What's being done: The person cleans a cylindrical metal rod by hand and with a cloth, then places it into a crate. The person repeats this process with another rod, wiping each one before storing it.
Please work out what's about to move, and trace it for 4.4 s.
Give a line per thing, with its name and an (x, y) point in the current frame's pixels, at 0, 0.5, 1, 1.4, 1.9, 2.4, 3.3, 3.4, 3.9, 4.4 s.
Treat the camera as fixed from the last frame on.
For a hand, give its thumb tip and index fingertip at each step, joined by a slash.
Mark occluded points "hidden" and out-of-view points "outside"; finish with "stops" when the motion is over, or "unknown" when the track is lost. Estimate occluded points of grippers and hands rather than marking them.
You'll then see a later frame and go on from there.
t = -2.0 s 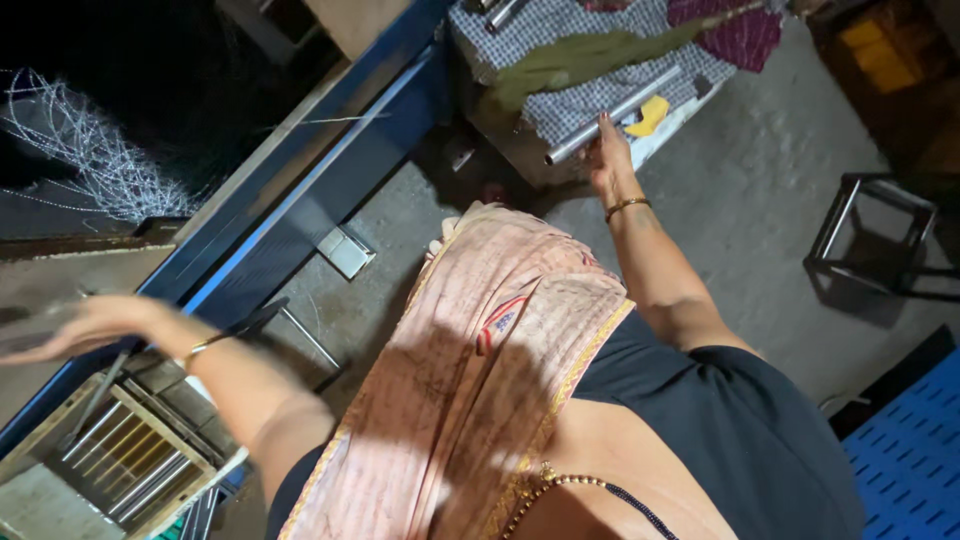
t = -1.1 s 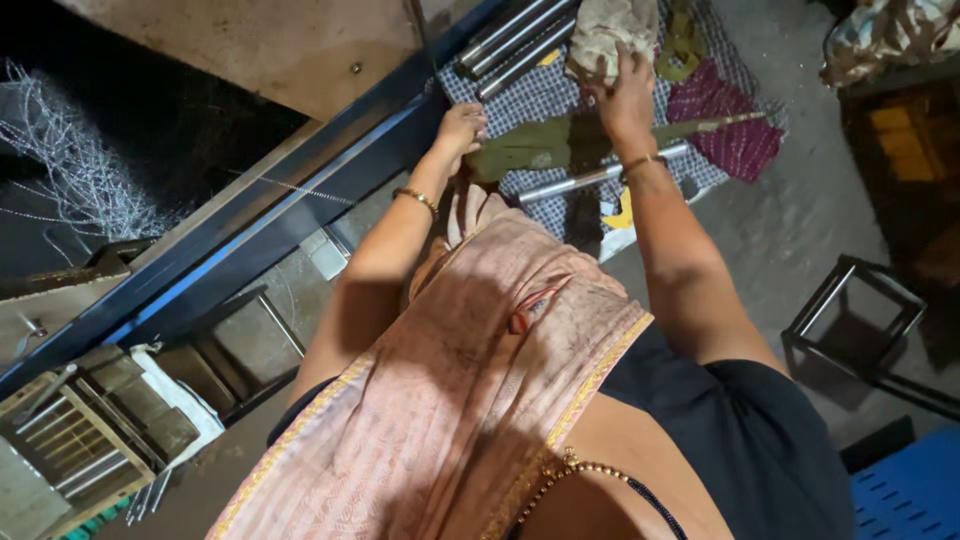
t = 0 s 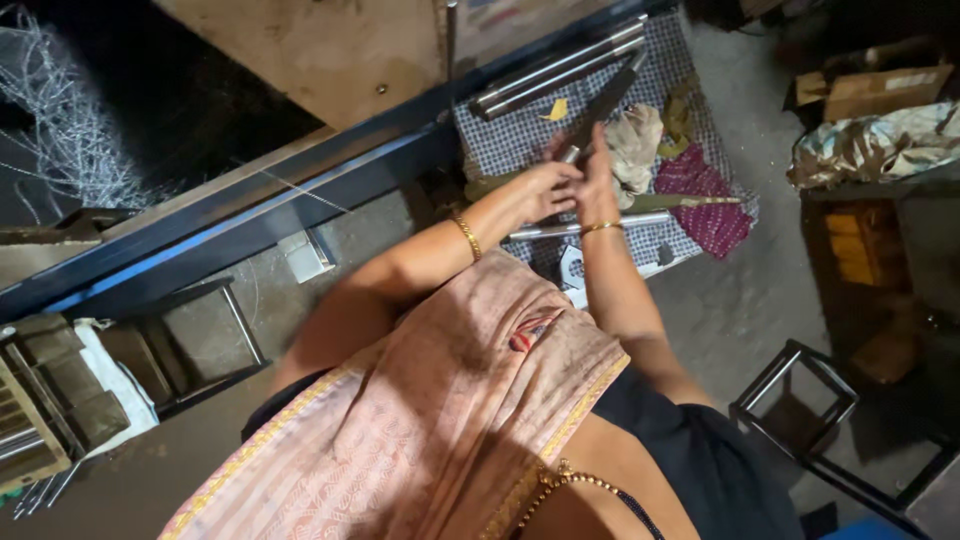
dark steel tube with shiny ends: (603, 105) (616, 130) (497, 190) (348, 151) (317, 137) (260, 69) (258, 42) (281, 56) (273, 138) (208, 106)
sliding lathe door with handle: (36, 262) (36, 262) (36, 262) (36, 262) outside outside outside outside outside outside
left hand: (587, 167)/(584, 168) (456, 197)/(470, 180) (236, 234)/(233, 211) outside outside outside outside outside outside outside
right hand: (597, 111)/(565, 126) (585, 144)/(583, 152) (489, 275)/(493, 258) (304, 205)/(311, 199) (226, 130)/(237, 141) (160, 32)/(167, 46) (169, 20)/(178, 16) (194, 32)/(207, 37) (193, 119)/(197, 129) (103, 73)/(99, 74)

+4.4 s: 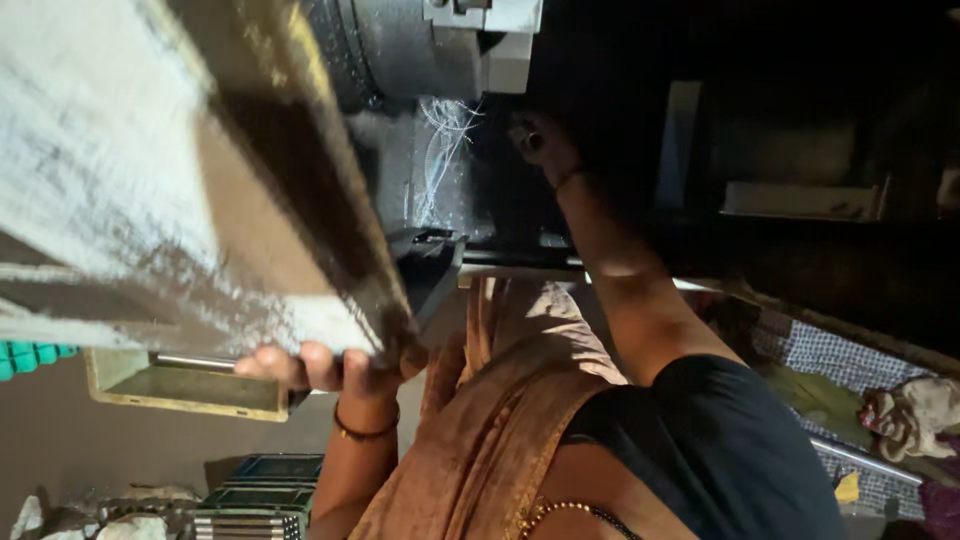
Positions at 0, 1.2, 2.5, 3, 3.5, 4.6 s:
dark steel tube with shiny ends: (530, 137) (604, 82) (559, 38) (591, 112) (671, 180) (767, 25)
sliding lathe door with handle: (150, 202) (146, 359) hidden (132, 191) (205, 71) (168, 108)
left hand: (406, 367)/(356, 354) (367, 360)/(328, 367) unknown
right hand: (511, 102)/(503, 98) (598, 44)/(595, 52) (532, 21)/(529, 22) (581, 78)/(570, 86) (634, 257)/(661, 223) (699, 7)/outside

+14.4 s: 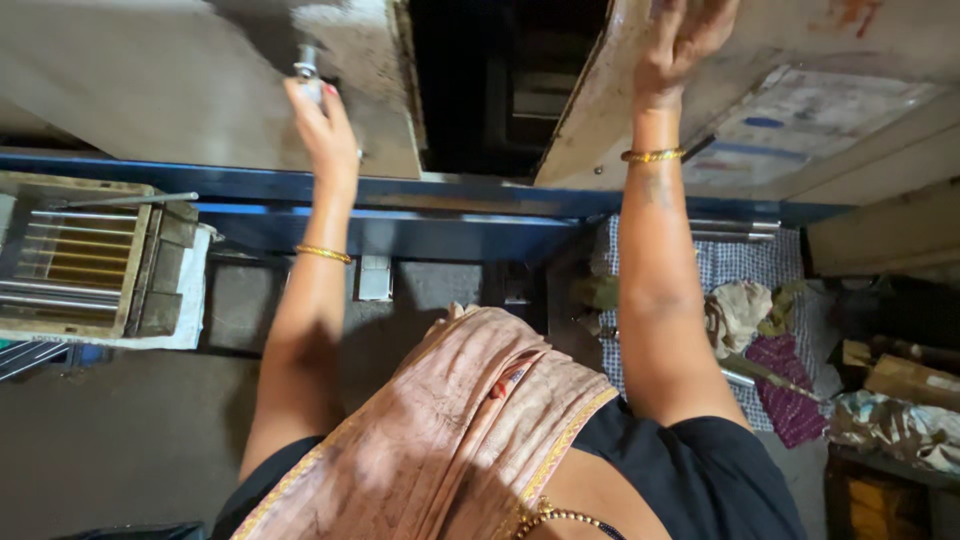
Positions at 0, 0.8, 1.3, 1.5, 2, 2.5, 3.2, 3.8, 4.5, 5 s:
beige and pink rag: (735, 315) (735, 315) (735, 315) (735, 315) (735, 315) (735, 315) (735, 315) (740, 319) (739, 314) (662, 299)
sliding lathe door with handle: (233, 83) (377, 81) (372, 98) (369, 113) (368, 130) stops
left hand: (328, 82)/(312, 72) (498, 117)/(487, 110) (506, 116)/(490, 99) (497, 132)/(486, 108) (398, 336)/(406, 326) (435, 398)/(439, 385) (482, 348)/(489, 338) (582, 325)/(586, 315) (643, 280)/(660, 289) (667, 287)/(692, 286)

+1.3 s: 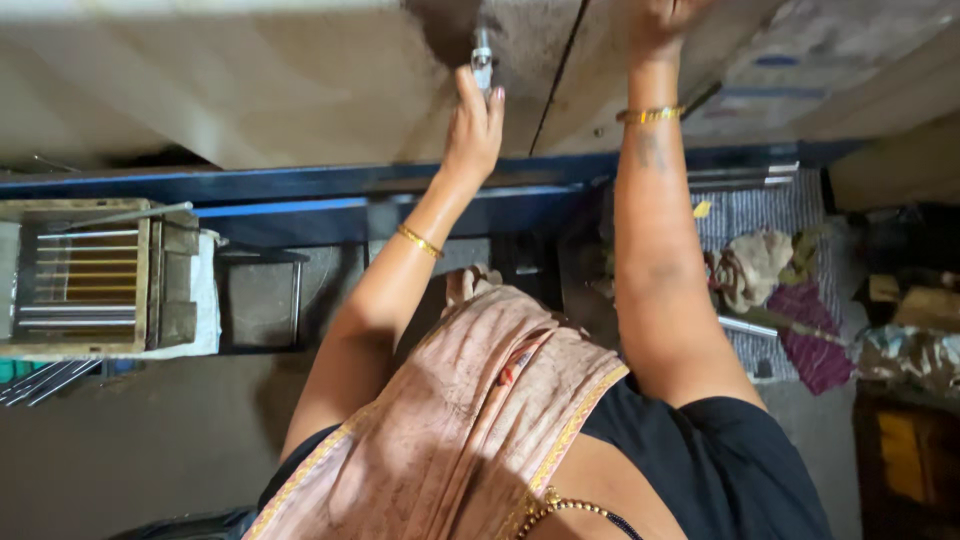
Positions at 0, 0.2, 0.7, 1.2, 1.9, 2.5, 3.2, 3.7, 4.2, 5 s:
beige and pink rag: (753, 267) (753, 267) (753, 267) (753, 267) (753, 267) (757, 268) (753, 270) (675, 258) (665, 267) (671, 271)
sliding lathe door with handle: (360, 83) (364, 126) (508, 192) stops
left hand: (499, 87)/(481, 71) (491, 105)/(477, 81) (416, 318)/(423, 308) (458, 374)/(461, 361) (499, 322)/(504, 312) (596, 290)/(599, 280) (654, 240)/(672, 247) (679, 245)/(704, 241) (682, 234)/(710, 225) (715, 253)/(731, 226)

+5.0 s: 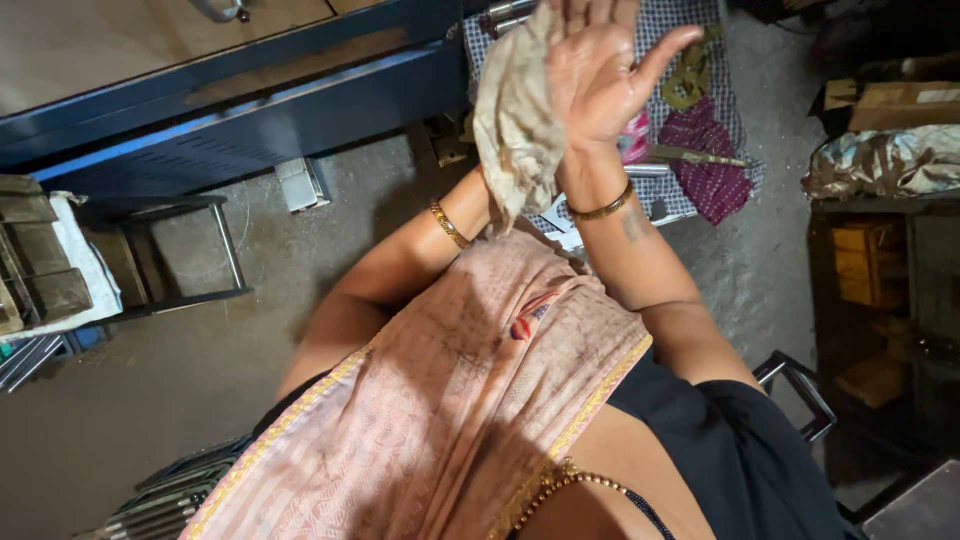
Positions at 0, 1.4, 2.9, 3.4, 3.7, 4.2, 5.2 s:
polished steel tube: (643, 170) (643, 170) (600, 168) (648, 68) (627, 100) (702, 109) (583, 88)
beige and pink rag: (519, 117) (497, 89) (452, 107) (547, 108) (585, 152) (527, 161) (554, 99)
left hand: (554, 81)/(580, 43) (516, 49)/(529, 20) (445, 96)/(452, 89) (550, 136)/(557, 101) (594, 161)/(596, 118) (534, 176)/(539, 138) (569, 131)/(566, 93)
right hand: (690, 42)/outside (554, 48)/(494, 39) (518, 174)/(529, 149) (622, 60)/(628, 65) (706, 31)/(671, 65) (949, 72)/(881, 66) (854, 84)/(781, 88)

